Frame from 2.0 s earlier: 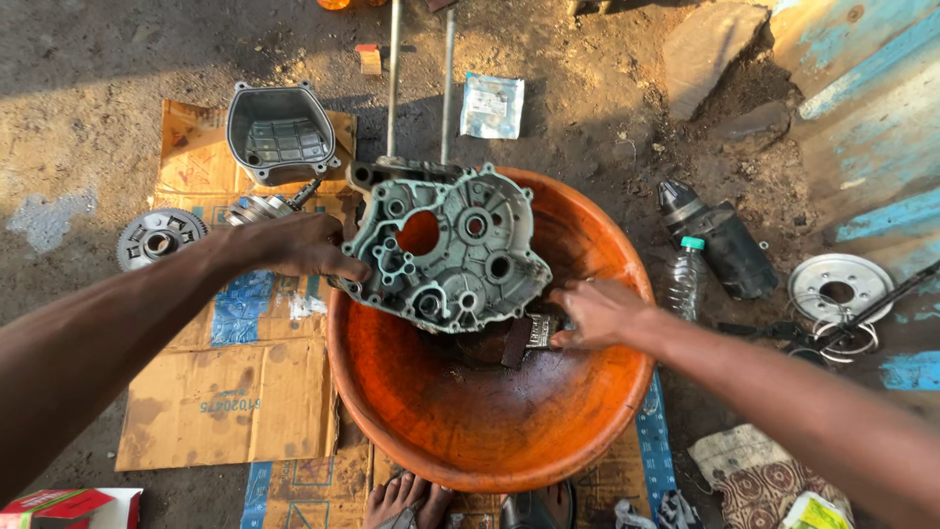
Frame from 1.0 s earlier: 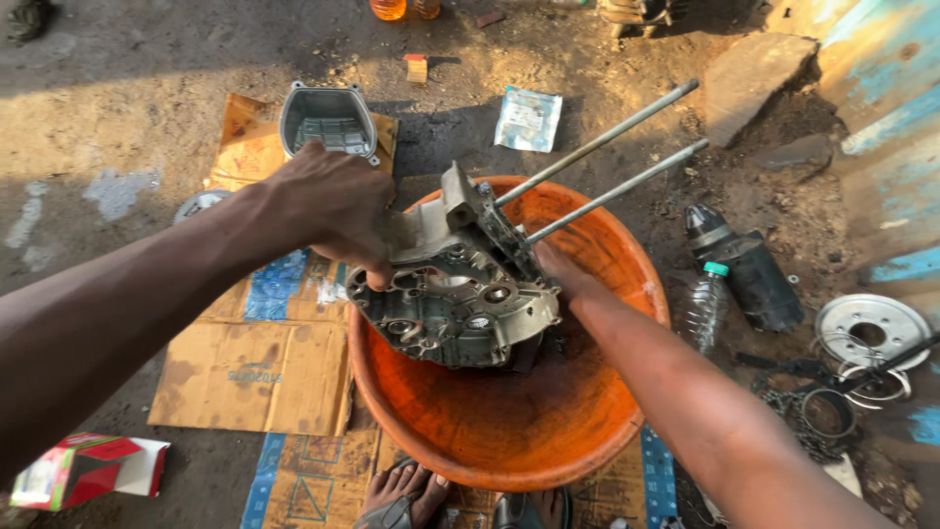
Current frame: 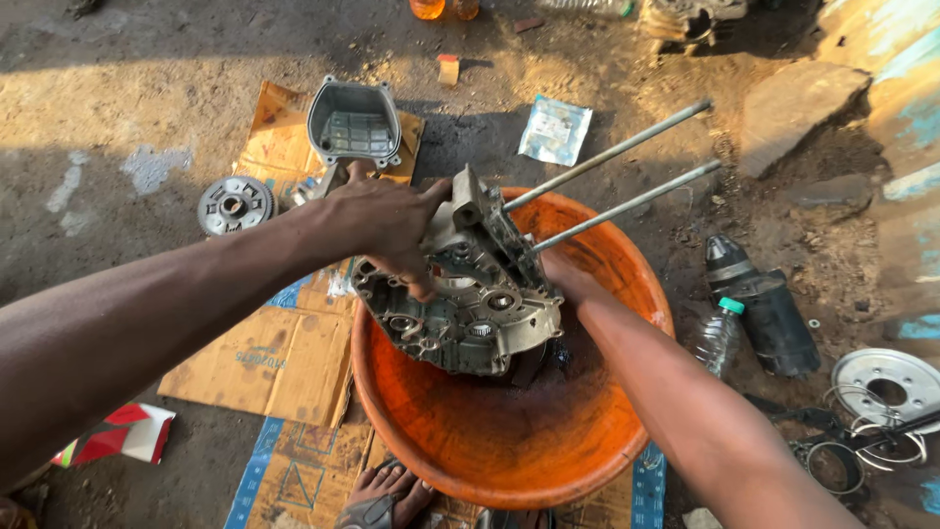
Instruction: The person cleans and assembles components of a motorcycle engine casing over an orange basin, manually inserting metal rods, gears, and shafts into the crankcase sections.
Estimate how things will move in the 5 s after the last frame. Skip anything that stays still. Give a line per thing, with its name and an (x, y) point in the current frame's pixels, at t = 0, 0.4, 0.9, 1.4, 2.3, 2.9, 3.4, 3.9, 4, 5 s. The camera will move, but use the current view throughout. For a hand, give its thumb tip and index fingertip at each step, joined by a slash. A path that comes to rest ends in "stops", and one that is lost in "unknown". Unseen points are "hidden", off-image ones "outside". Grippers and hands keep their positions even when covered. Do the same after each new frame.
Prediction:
grey metal crankcase half with two long studs: (458, 291) (462, 291) (458, 287) (463, 284) (485, 273) (481, 290) (482, 301) stops
small paintbrush with metal ferrule: hidden hidden hidden hidden hidden (562, 238) (560, 241) (572, 204) (565, 199) (554, 222)
left hand: (429, 304)/(445, 178) (479, 289)/(445, 179) (495, 273)/(448, 170) (507, 271)/(460, 173) (525, 270)/(500, 224) (518, 302)/(488, 198) (525, 330)/(516, 209) (533, 328)/(529, 198) (529, 327)/(529, 190) (532, 315)/(530, 193)
right hand: (510, 253)/(509, 261) (494, 272)/(494, 280) (521, 278)/(520, 282) (543, 275)/(540, 274) (554, 243)/(584, 228) (544, 249)/(572, 250) (547, 248)/(589, 234) (557, 220)/(591, 233) (551, 218)/(590, 222) (546, 228)/(583, 237)

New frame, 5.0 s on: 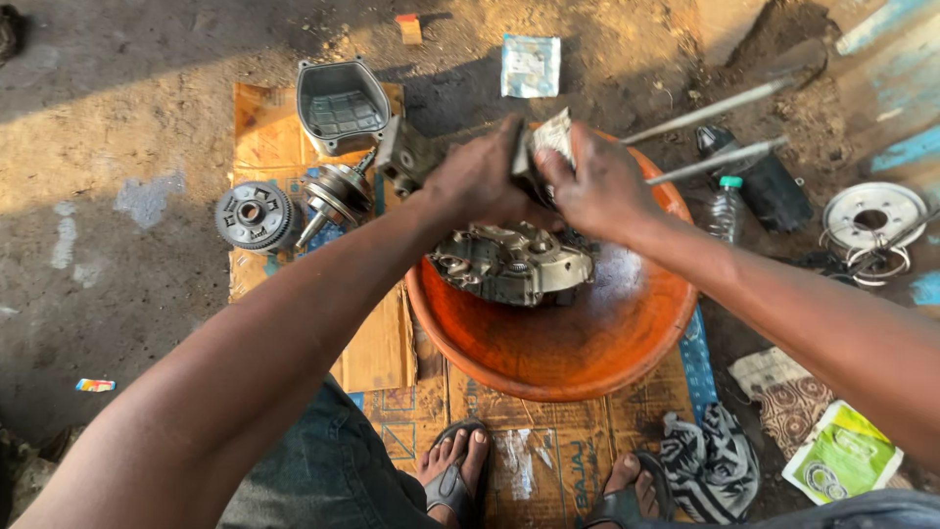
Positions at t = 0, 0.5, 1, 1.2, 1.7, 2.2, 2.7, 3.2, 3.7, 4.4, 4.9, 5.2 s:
small paintbrush with metal ferrule: (552, 141) (545, 150) (537, 168) (543, 154) (565, 209) (572, 205) (566, 208) (549, 138) (557, 138) (567, 138) (547, 127) (545, 149)
left hand: (555, 231)/(517, 126) (544, 219)/(506, 100) (541, 215)/(498, 102) (538, 220)/(502, 123) (537, 231)/(499, 112) (543, 235)/(503, 112) (547, 238)/(504, 104) (540, 247)/(504, 121) (544, 246)/(504, 122) (550, 251)/(505, 125) (549, 254)/(506, 128) (541, 234)/(508, 132)
right hand: (545, 151)/(577, 151) (536, 169)/(562, 164) (533, 189)/(547, 177) (536, 171)/(556, 147) (570, 231)/(586, 214) (569, 216)/(583, 207) (561, 227)/(571, 204) (546, 151)/(570, 168) (544, 132)/(571, 152) (557, 118)/(594, 142) (544, 133)/(578, 156) (534, 159)/(572, 180)

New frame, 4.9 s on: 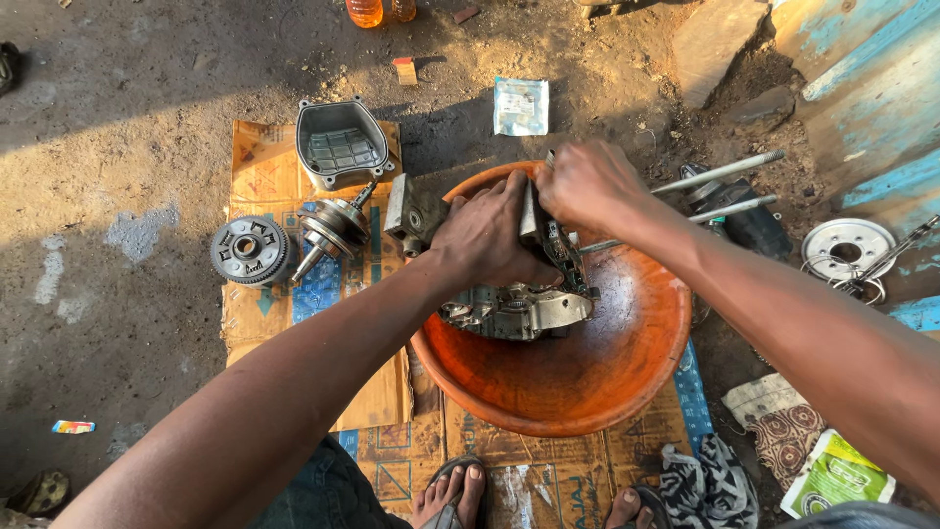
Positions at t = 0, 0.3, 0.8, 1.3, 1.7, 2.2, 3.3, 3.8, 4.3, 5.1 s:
small paintbrush with metal ferrule: (549, 163) (552, 186) (559, 234) (545, 236) (569, 248) (593, 263) (580, 231) (589, 232) (608, 255) (589, 242)
left hand: (558, 288)/(514, 165) (550, 267)/(515, 169) (535, 261)/(508, 159) (523, 266)/(497, 143) (525, 261)/(500, 150) (525, 259)/(493, 147) (522, 261)/(498, 152) (519, 258)/(497, 152) (519, 254)/(494, 143) (512, 251)/(508, 174)
right hand: (547, 169)/(580, 191) (541, 195)/(577, 216) (563, 260)/(573, 248) (551, 262)/(571, 254) (572, 266)/(589, 258) (593, 280)/(610, 270) (587, 243)/(604, 253) (589, 249)/(622, 249) (606, 268)/(631, 281) (579, 248)/(593, 262)

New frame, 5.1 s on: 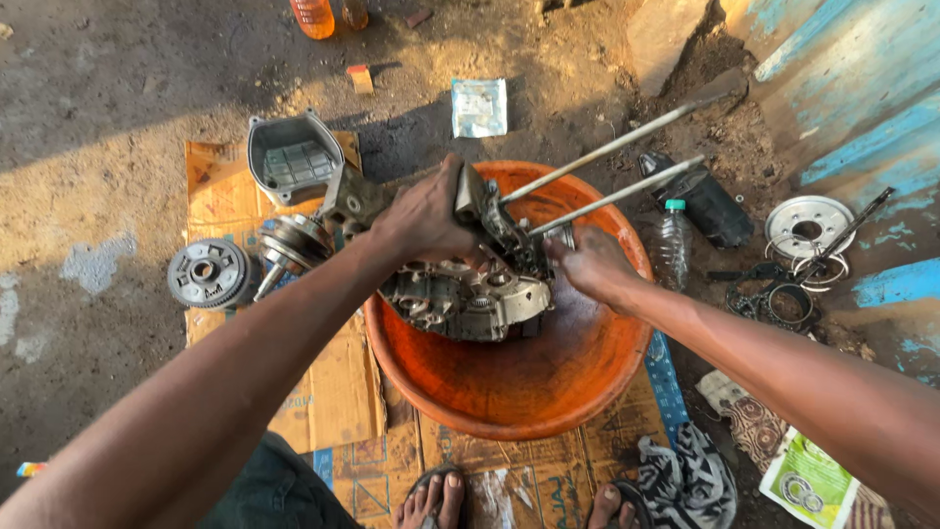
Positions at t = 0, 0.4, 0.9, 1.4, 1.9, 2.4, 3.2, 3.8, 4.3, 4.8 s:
grey metal crankcase half with two long studs: (461, 267) (463, 268) (456, 265) (464, 268) (459, 262) (465, 262) (504, 283) (545, 282) (574, 265) (578, 271)
small paintbrush with metal ferrule: (558, 240) (555, 239) (552, 237) (558, 251) (562, 230) (598, 167) (522, 142) (535, 202) hidden hidden
left hand: (475, 255)/(469, 178) (469, 264)/(441, 159) (464, 253)/(431, 148) (472, 256)/(456, 166) (475, 262)/(436, 146) (466, 250)/(433, 156) (459, 274)/(451, 204) (557, 184)/(457, 121) (556, 218)/(477, 176) (548, 247)/(478, 213)
right hand: (548, 246)/(565, 259) (550, 248)/(572, 267) (542, 245)/(568, 263) (553, 256)/(577, 277) (558, 224)/(570, 245) (606, 165)/(581, 185) (529, 158)/(518, 158) (538, 194)/(560, 209) (506, 239)/(502, 237) (480, 263)/(476, 254)

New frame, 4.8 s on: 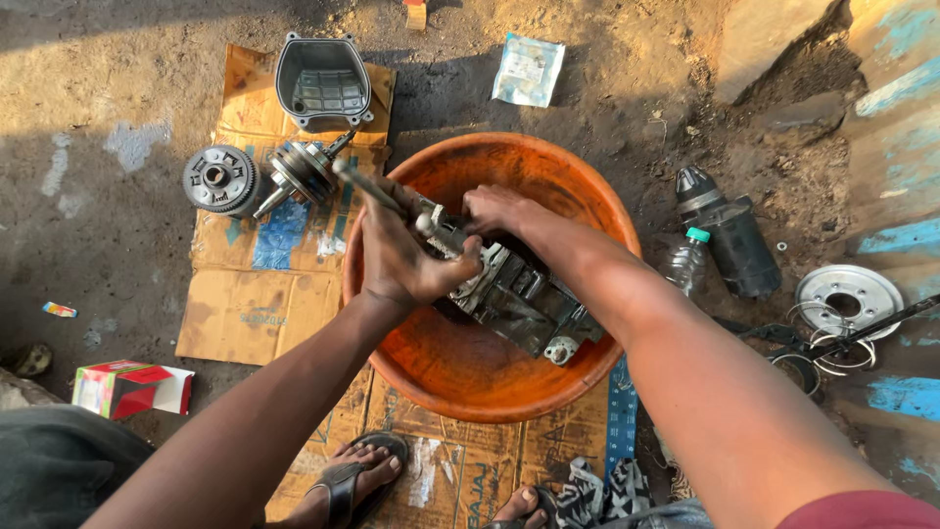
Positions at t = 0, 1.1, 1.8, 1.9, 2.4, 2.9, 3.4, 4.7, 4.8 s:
grey metal crankcase half with two long studs: (492, 279) (481, 296) (471, 289) stops
small paintbrush with metal ferrule: hidden (553, 248) (509, 270) (510, 266) (502, 262) (516, 258) (529, 268) (537, 275) (543, 274)
left hand: (468, 244)/(403, 190) (480, 228)/(410, 165) (494, 218)/(432, 185) (495, 216)/(432, 185) (500, 214)/(429, 176) (494, 215)/(426, 172) (499, 213)/(434, 174) (506, 208)/(413, 146) (507, 208)/(410, 145)
right hand: (471, 234)/(473, 223) (559, 248)/(551, 229) (497, 289)/(483, 273) (502, 282)/(478, 275) (514, 282)/(480, 281) (498, 282)/(491, 268) (545, 261)/(517, 259) (534, 280)/(512, 281) (543, 281)/(518, 275)

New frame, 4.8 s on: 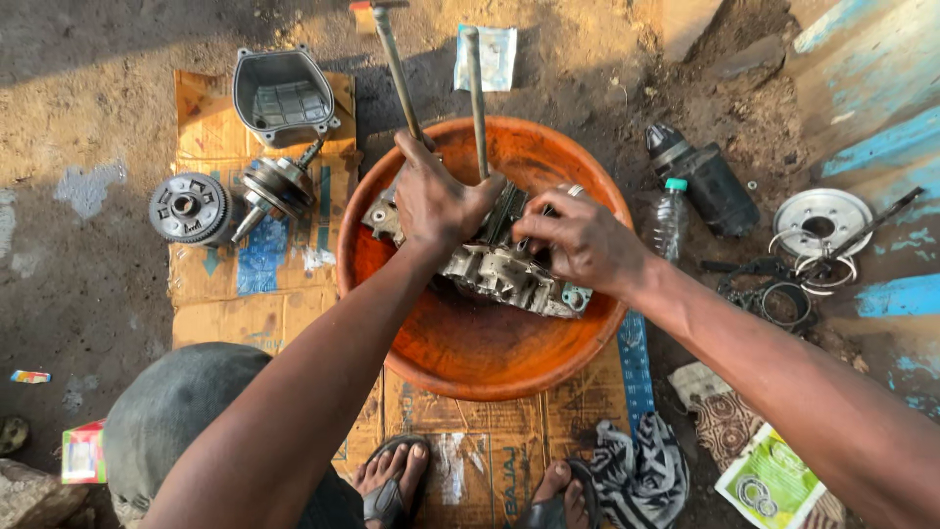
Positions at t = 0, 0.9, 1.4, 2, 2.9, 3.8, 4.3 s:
grey metal crankcase half with two long studs: (480, 256) (479, 247) (476, 244) (476, 244) (478, 243) (483, 240) (483, 235)
small paintbrush with metal ferrule: (545, 223) (562, 222) (567, 226) (572, 220) (592, 220) (576, 211) (576, 201)
right hand: (546, 230)/(522, 229) (553, 236)/(532, 235) (574, 242)/(544, 242) (567, 229)/(547, 230) (592, 231)/(600, 227) (566, 226)/(585, 223) (580, 210)/(585, 216)

